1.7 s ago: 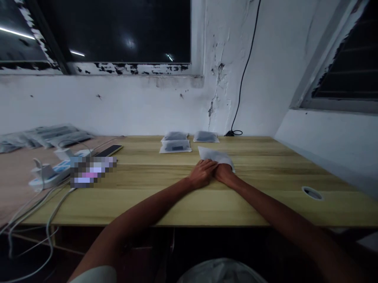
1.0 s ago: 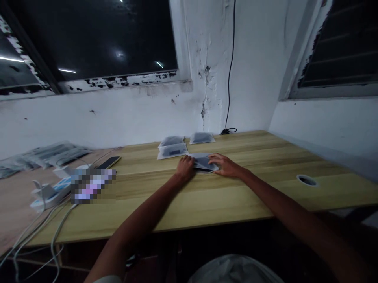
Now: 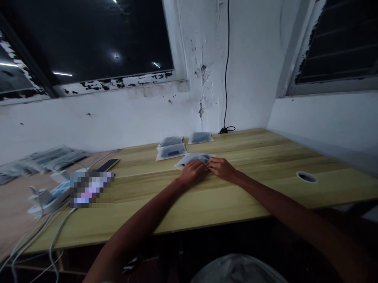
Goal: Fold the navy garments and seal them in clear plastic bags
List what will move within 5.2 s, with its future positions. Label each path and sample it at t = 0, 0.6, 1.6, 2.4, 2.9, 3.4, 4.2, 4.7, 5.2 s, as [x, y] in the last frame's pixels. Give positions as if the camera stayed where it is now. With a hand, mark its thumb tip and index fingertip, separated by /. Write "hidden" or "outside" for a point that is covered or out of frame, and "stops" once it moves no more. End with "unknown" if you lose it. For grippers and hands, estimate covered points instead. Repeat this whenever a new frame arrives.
translucent plastic zip bag: [194, 160] [210, 157] [211, 155] [206, 157] [206, 156] [207, 156] [206, 151] [206, 148] [206, 148]
navy garment: [196, 160] [210, 157] [211, 156] [207, 160] [208, 159] [208, 159] [206, 152] [210, 168] [219, 167]
left hand: [206, 171]/[206, 169] [197, 168]/[197, 168] [202, 172]/[205, 171] [198, 166]/[197, 162] [196, 166]/[198, 165] [195, 165]/[197, 165] [191, 158]/[191, 157] [199, 160]/[201, 156] [202, 176]/[203, 170]
right hand: [207, 168]/[206, 171] [233, 156]/[228, 156] [208, 171]/[207, 171] [218, 159]/[219, 158] unknown

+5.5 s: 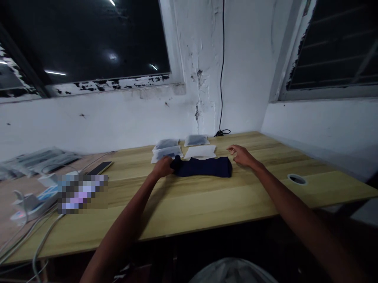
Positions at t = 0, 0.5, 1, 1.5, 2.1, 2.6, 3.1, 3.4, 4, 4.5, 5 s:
navy garment: [202, 167] [202, 169] [206, 165] [208, 181] [208, 177] [213, 177] [213, 181] [215, 186] [216, 193] [215, 194] [214, 175]
left hand: [171, 169]/[173, 164] [178, 168]/[175, 165] [184, 164]/[181, 162] [191, 172]/[190, 173] [193, 174]/[188, 166] [202, 204]/[205, 202] [186, 164]/[184, 163] [189, 170]/[183, 170] [173, 184]/[176, 177] [184, 190]/[182, 184] [193, 185]/[192, 177]
right hand: [235, 158]/[227, 150] [223, 166]/[221, 161] [226, 151]/[225, 150] [213, 173]/[211, 171] [220, 170]/[217, 161] [226, 172]/[221, 161] [226, 164]/[226, 159] [228, 168]/[226, 162] [250, 173]/[238, 169] [236, 177]/[236, 175] [233, 172]/[232, 172]

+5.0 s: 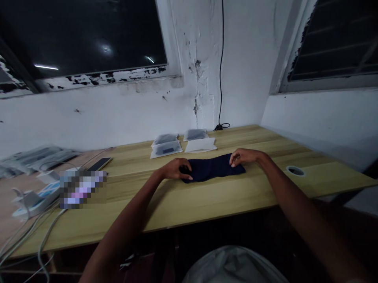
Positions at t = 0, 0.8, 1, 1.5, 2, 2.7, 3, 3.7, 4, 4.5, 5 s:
navy garment: [213, 168] [202, 158] [202, 158] [207, 160] [212, 162] [209, 168] [211, 166] [212, 167] [210, 165] [209, 165] [209, 168]
left hand: [192, 179]/[191, 171] [181, 168]/[190, 162] [180, 167]/[190, 161] [181, 167]/[191, 156] [184, 160]/[185, 152] [187, 164]/[186, 167] [184, 164]/[181, 167] [189, 164]/[185, 167] [186, 156]/[183, 160] [188, 161]/[185, 162] [191, 172]/[189, 163]
right hand: [232, 165]/[231, 165] [230, 158]/[221, 155] [234, 158]/[223, 156] [231, 150]/[227, 146] [233, 145]/[229, 143] [232, 159]/[227, 149] [231, 155]/[230, 146] [233, 158]/[230, 150] [232, 155]/[229, 149] [226, 154]/[225, 149] [227, 149]/[226, 148]

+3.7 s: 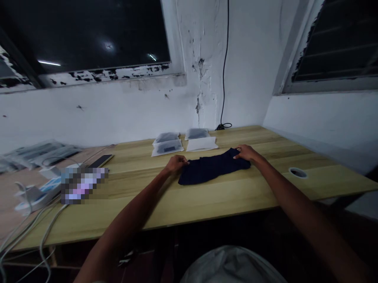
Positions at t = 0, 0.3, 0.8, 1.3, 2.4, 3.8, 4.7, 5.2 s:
navy garment: [213, 167] [211, 164] [210, 165] [210, 167] [209, 168] [209, 167] [210, 165] [199, 164]
left hand: [190, 164]/[186, 166] [187, 155]/[185, 159] [189, 160]/[186, 161] [192, 171]/[190, 162] [189, 170]/[188, 164] [186, 167]/[185, 161] [186, 174]/[176, 172] [167, 161]/[165, 158]
right hand: [234, 158]/[231, 150] [233, 155]/[231, 149] [228, 154]/[227, 149] [229, 149]/[228, 148] [228, 155]/[225, 151] [228, 154]/[227, 153] [230, 155]/[234, 155] [222, 160]/[221, 157]

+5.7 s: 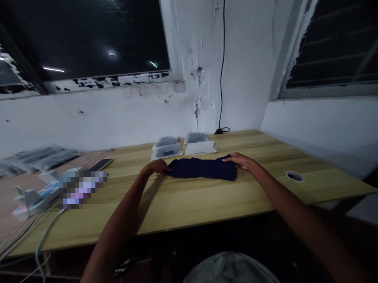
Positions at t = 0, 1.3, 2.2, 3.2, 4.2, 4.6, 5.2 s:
translucent plastic zip bag: [200, 148] [200, 148] [200, 148] [197, 157] [204, 156] [208, 159] [209, 159]
navy garment: [201, 168] [210, 169] [203, 173] [225, 149] [213, 164] [208, 170] [209, 168]
left hand: [173, 169]/[166, 169] [205, 184]/[208, 183] [189, 162]/[189, 161] [192, 171]/[195, 168] [200, 169]/[205, 158] [204, 176]/[212, 161] [205, 175]/[213, 160]
right hand: [222, 161]/[223, 161] [210, 160]/[205, 164] [210, 175]/[194, 169] [226, 149]/[225, 144] unknown

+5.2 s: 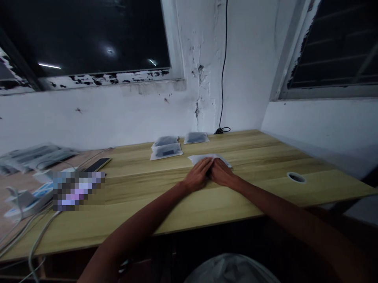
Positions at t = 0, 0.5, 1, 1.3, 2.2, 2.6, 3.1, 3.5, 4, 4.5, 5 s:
navy garment: [210, 168] [213, 163] [203, 162] [204, 161] [205, 155] [206, 154] [205, 154] [209, 157] [210, 156] [207, 160] [207, 165]
left hand: [206, 176]/[214, 161] [209, 176]/[216, 166] [192, 168]/[194, 165] [197, 172]/[200, 167] [191, 162]/[194, 160] [190, 165]/[184, 161] [196, 167]/[195, 167] [206, 175]/[204, 177] [195, 163]/[195, 165] [195, 162]/[193, 164] [201, 167]/[201, 168]
right hand: [209, 171]/[205, 168] [210, 172]/[209, 173] [210, 172]/[204, 159] [215, 170]/[209, 167] [219, 158]/[220, 160] [224, 159]/[224, 155] [218, 160]/[216, 152] [207, 174]/[208, 174] [229, 155]/[229, 156] [225, 158]/[224, 158] [211, 167]/[205, 164]

